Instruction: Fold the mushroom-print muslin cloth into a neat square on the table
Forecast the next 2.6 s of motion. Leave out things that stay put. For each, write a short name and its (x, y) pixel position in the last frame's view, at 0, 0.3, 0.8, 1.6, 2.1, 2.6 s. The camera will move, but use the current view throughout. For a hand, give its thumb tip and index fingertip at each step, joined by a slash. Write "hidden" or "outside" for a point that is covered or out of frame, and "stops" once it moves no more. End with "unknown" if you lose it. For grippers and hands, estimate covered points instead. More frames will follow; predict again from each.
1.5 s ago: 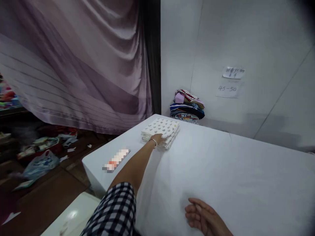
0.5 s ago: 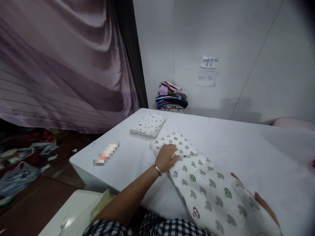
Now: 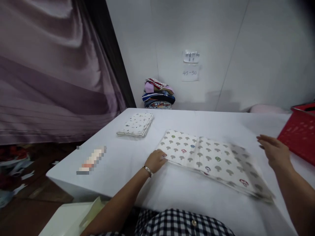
mushroom-print muslin cloth: (209, 157) (206, 154) (203, 155) (197, 168) (193, 160) (197, 157)
left hand: (166, 160)/(166, 156) (164, 157)/(167, 154) (156, 147)/(161, 143) (155, 135)/(152, 140) (174, 138)/(172, 137) (192, 170)/(191, 168)
right hand: (254, 139)/(254, 134) (232, 178)/(228, 165) (246, 190)/(239, 178) (274, 143)/(268, 139) (225, 151)/(219, 143) unknown

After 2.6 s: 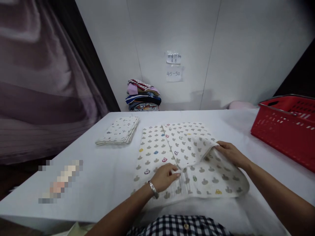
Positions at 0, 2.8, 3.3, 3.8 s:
mushroom-print muslin cloth: (185, 159) (173, 136) (184, 143) (183, 155)
left hand: (180, 175)/(180, 172) (108, 110)/(108, 110) (124, 154)/(124, 153) (139, 184)/(138, 180)

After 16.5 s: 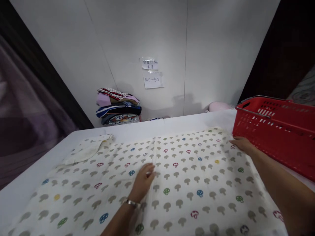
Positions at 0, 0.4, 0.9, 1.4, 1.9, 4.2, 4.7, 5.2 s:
mushroom-print muslin cloth: (160, 180) (142, 191) (142, 195) (140, 194) (139, 193) (153, 196) (153, 196) (153, 199)
left hand: (154, 172)/(155, 169) (161, 157)/(173, 156) (162, 168)/(168, 166) (167, 168)/(169, 169) (166, 168)/(167, 172) (161, 158)/(165, 158) (162, 154)/(160, 154) (157, 160)/(156, 162)
right hand: (229, 138)/(232, 138) (193, 193)/(186, 189) (169, 177)/(170, 172) (170, 175)/(168, 167) (175, 171)/(172, 164) unknown

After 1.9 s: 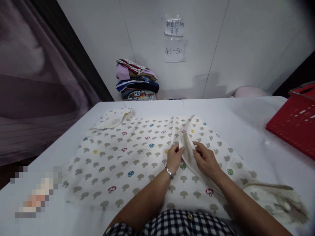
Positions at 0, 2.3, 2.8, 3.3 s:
mushroom-print muslin cloth: (158, 162) (171, 166) (170, 166) (173, 169)
left hand: (185, 147)/(184, 149) (181, 137)/(184, 137) (182, 133)/(180, 133) (182, 137)/(179, 139)

